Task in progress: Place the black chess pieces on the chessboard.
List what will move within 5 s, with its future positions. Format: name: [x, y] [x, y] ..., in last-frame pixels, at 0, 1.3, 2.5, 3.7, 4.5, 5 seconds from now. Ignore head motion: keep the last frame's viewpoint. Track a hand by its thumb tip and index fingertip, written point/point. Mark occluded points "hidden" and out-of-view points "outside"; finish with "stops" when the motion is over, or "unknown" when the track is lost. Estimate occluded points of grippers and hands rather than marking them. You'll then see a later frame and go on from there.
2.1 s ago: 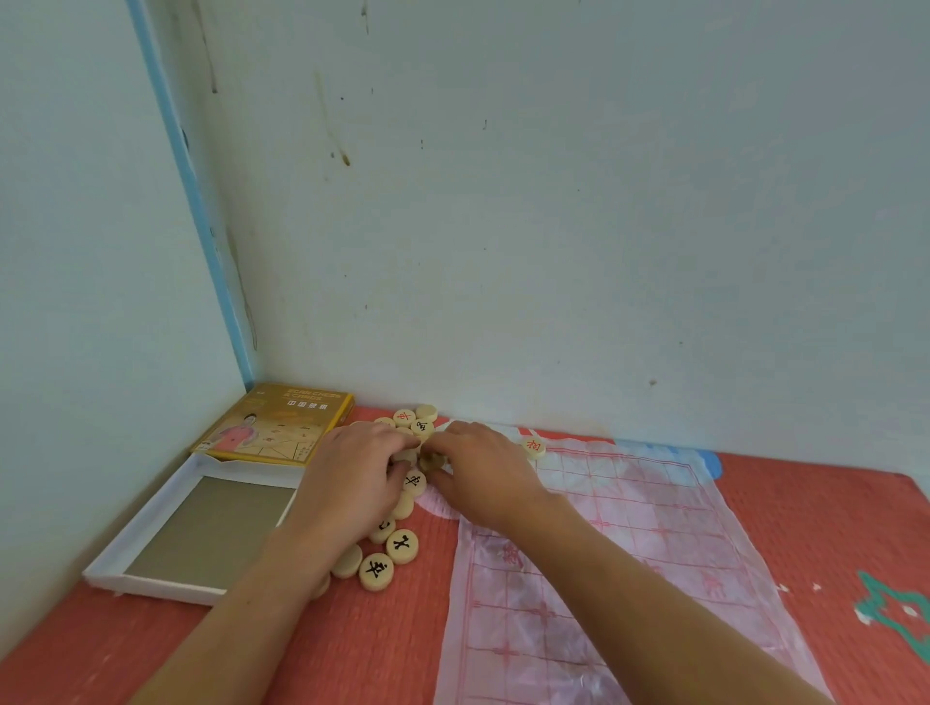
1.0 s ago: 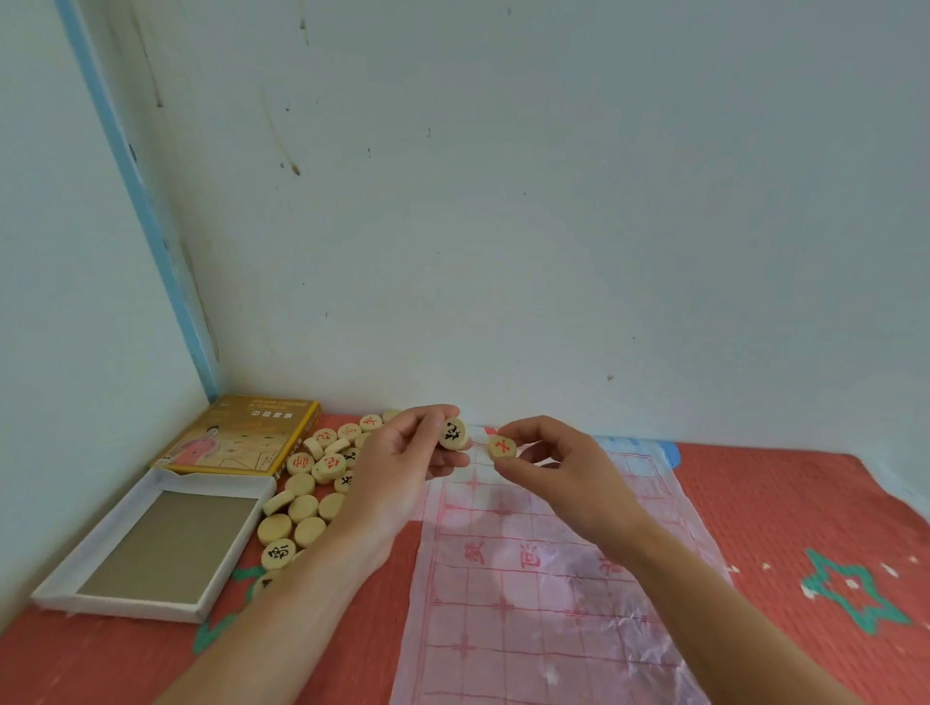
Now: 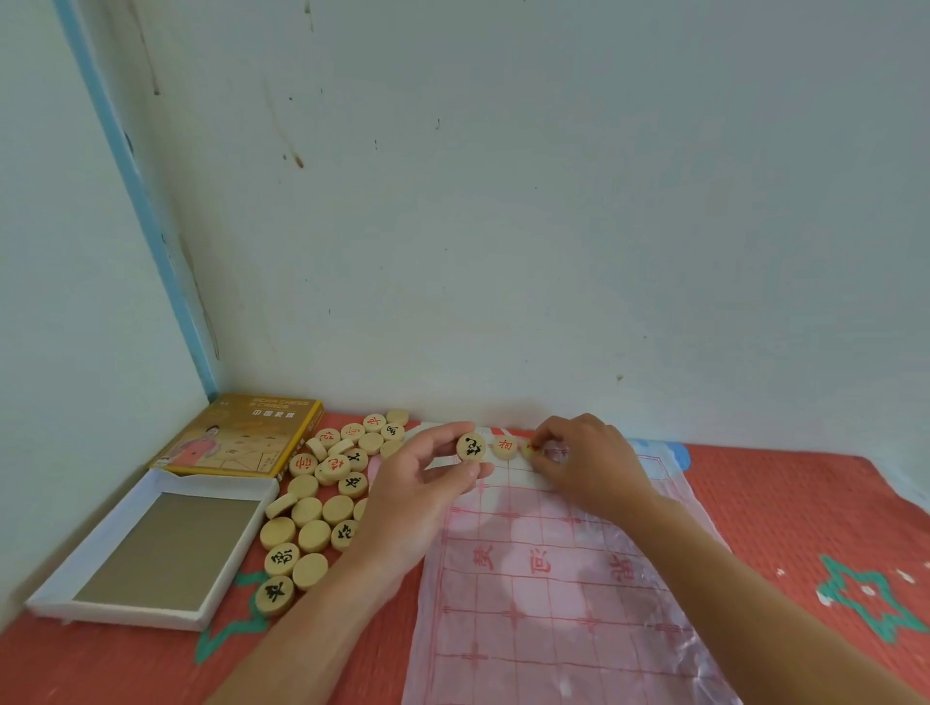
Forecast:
round piece with black cannon character: [471, 448] [500, 482] [474, 654] stops
round piece with black chariot character: hidden hidden [382, 499] [410, 491] outside outside
round piece with black horse character: hidden hidden hidden hidden [401, 516] [412, 488]
left hand: [473, 464]/[477, 426] [513, 503]/[517, 460] [446, 572]/[468, 541] [387, 498]/[384, 471] [415, 523]/[419, 494] [404, 498]/[413, 464]
right hand: [525, 443]/[530, 439] [525, 480]/[514, 500] [507, 497]/[495, 499] [408, 494]/[409, 475] outside [441, 524]/[447, 524]

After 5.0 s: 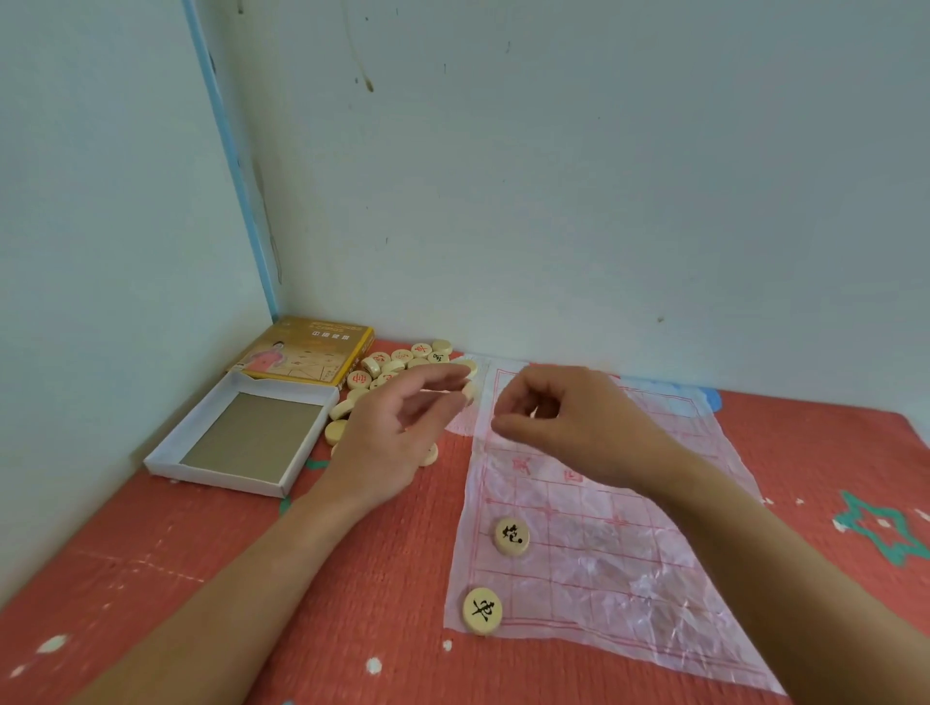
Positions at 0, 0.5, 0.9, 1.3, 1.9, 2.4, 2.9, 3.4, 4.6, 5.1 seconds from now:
round piece with black horse character: [466, 392] [469, 407] [490, 414] [526, 460] [551, 612] [536, 622] [519, 620] stops
left hand: [459, 400]/[468, 372] [451, 389]/[471, 370] [492, 422]/[498, 389] [533, 482]/[542, 432] [566, 640]/[585, 594] [562, 657]/[566, 608] [534, 659]/[538, 592] [530, 659]/[530, 594] [420, 480]/[405, 455] [415, 479]/[404, 459]
right hand: [493, 421]/[499, 421] [478, 411]/[462, 377] [489, 424]/[491, 405] [547, 455]/[543, 441] [602, 453]/[591, 449] [600, 457]/[590, 454] [600, 462]/[589, 457] [600, 463]/[590, 461] [437, 451]/[441, 430] [418, 453]/[425, 437]

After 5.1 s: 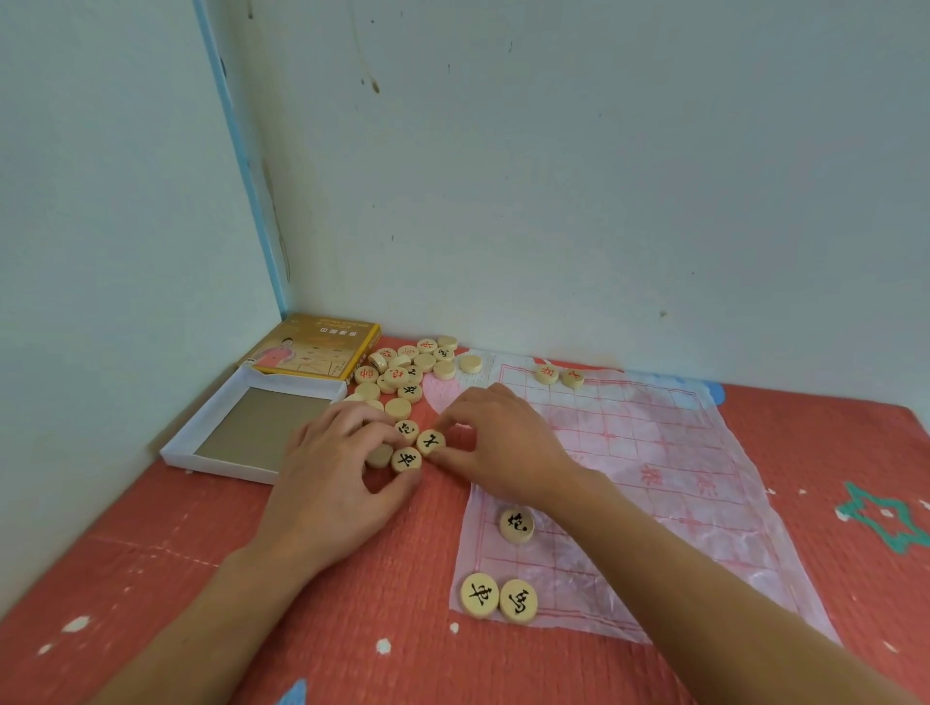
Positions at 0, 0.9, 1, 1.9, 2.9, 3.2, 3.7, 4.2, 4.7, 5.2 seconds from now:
round piece with black advisor character: [430, 443] [594, 598] [593, 610] stops
round piece with black soldier character: [407, 461] [528, 497] [531, 503] [593, 516] [530, 445] [497, 450] [491, 481] stops
left hand: [422, 469]/[411, 450] [548, 527]/[531, 485] [552, 531]/[536, 490] [611, 538]/[613, 495] [545, 457]/[548, 420] [518, 456]/[521, 435] [505, 497]/[515, 462] [434, 412]/[452, 398] [403, 435]/[408, 408] [403, 452]/[377, 436]
right hand: [424, 444]/[431, 430] [595, 618]/[587, 584] [596, 634]/[586, 597] [666, 487]/[648, 481] [676, 486]/[657, 477] [673, 487]/[656, 481] [670, 489]/[653, 482] [642, 476]/[625, 469] [475, 416]/[466, 409] [393, 432]/[407, 418]

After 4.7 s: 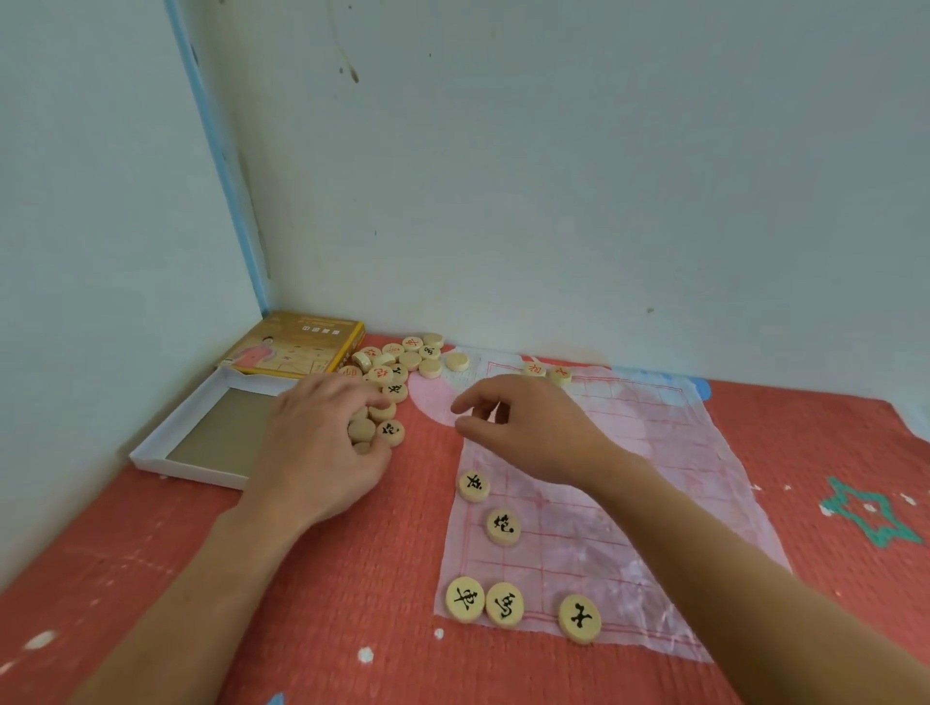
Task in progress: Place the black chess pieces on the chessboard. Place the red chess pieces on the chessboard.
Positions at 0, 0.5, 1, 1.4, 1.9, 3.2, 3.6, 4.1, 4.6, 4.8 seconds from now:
round piece with black cannon character: [391, 432] [387, 431] [451, 427] [561, 432] [707, 522] [725, 563] stops
round piece with red soldier character: hidden [358, 456] [366, 456] [447, 421] [571, 420] [606, 445] [602, 420] [498, 401] [482, 410] [483, 411]
left hand: [384, 437]/[390, 408] [385, 454]/[358, 437] [392, 454]/[370, 446] [459, 426]/[452, 411] [555, 409]/[579, 400] [590, 428]/[595, 424] [492, 377]/[505, 381] [412, 388]/[428, 375] [399, 382]/[419, 372] [382, 380]/[411, 365]
right hand: [458, 415]/[449, 408] [375, 433]/[389, 418] [445, 435]/[452, 423] [557, 439]/[565, 428] [709, 521]/[703, 514] [603, 429]/[598, 426] [600, 414]/[601, 410] [495, 398]/[502, 397] [477, 404]/[484, 402] [479, 401]/[484, 398]

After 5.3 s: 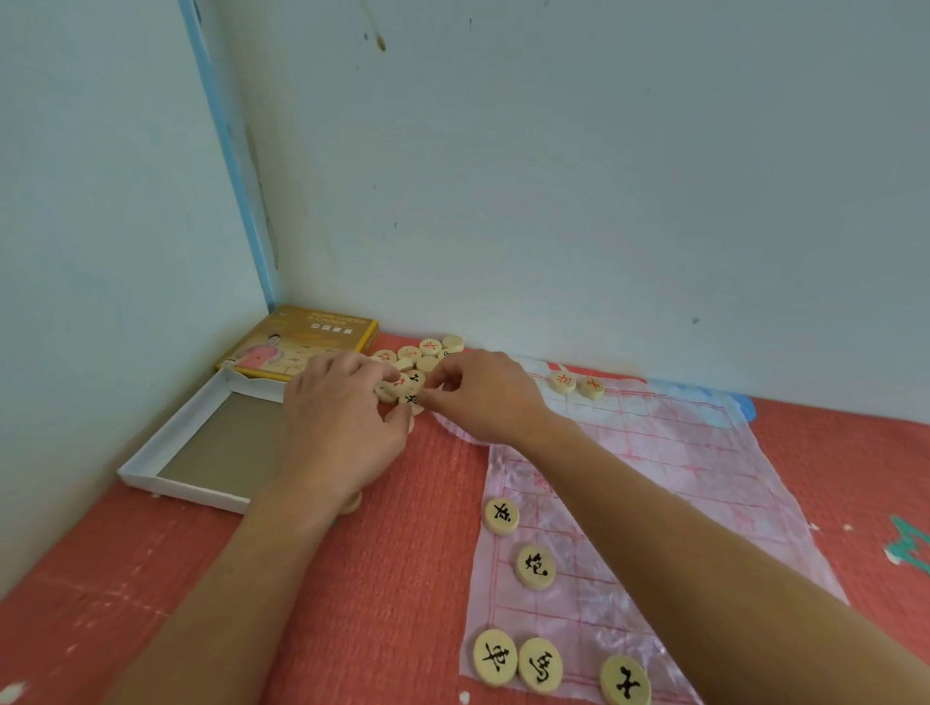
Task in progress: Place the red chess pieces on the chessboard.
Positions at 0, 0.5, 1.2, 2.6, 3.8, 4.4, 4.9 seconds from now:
round piece with black soldier character: [413, 403] [416, 406] [512, 374] [599, 396] [572, 532] stops
round piece with red cannon character: hidden hidden [447, 382] [488, 401] [508, 418] [530, 427] [552, 442]
left hand: [406, 396]/[398, 367] [401, 386]/[405, 366] [460, 391]/[459, 361] [487, 415]/[497, 374] [505, 434]/[523, 395] [524, 442]/[541, 391] [546, 455]/[555, 404]
right hand: [416, 389]/[424, 390] [409, 405]/[417, 396] [518, 375]/[515, 372] [590, 397]/[599, 384] [561, 520]/[559, 512] [566, 426]/[561, 436] [557, 432]/[540, 439]

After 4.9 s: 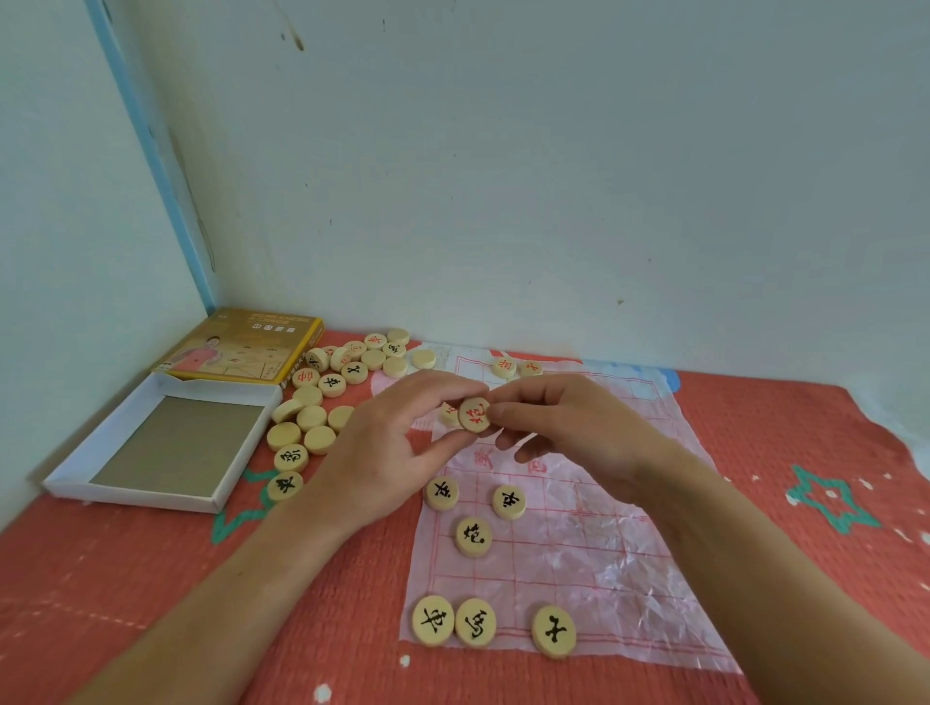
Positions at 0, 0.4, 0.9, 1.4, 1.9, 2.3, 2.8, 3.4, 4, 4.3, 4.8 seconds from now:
round piece with red cannon character: [475, 414] [474, 420] [524, 383] [482, 396] stops
round piece with red soldier character: [395, 366] [395, 366] [395, 366] [395, 366] [395, 366] [395, 366] [390, 376] [409, 358] [476, 362] [516, 391] [511, 424]
round piece with red horse character: hidden hidden hidden hidden hidden hidden hidden hidden [414, 368] [440, 384] [449, 397]
left hand: [479, 431]/[484, 382] [482, 443]/[480, 387] [379, 376]/[413, 345] [369, 390]/[409, 349] [327, 369]/[364, 327] [334, 373]/[340, 348] [362, 368]/[363, 352] [348, 360]/[357, 333] [421, 385]/[420, 343] [442, 402]/[447, 361] [456, 414]/[458, 377]
right hand: [488, 409]/[473, 416] [487, 411]/[480, 416] [534, 378]/[531, 376] [484, 388]/[483, 388] [477, 386]/[483, 384] [401, 362]/[395, 353] [385, 383]/[387, 379] [425, 357]/[404, 345] [476, 363]/[475, 351] [513, 395]/[511, 386] [504, 413]/[503, 412]

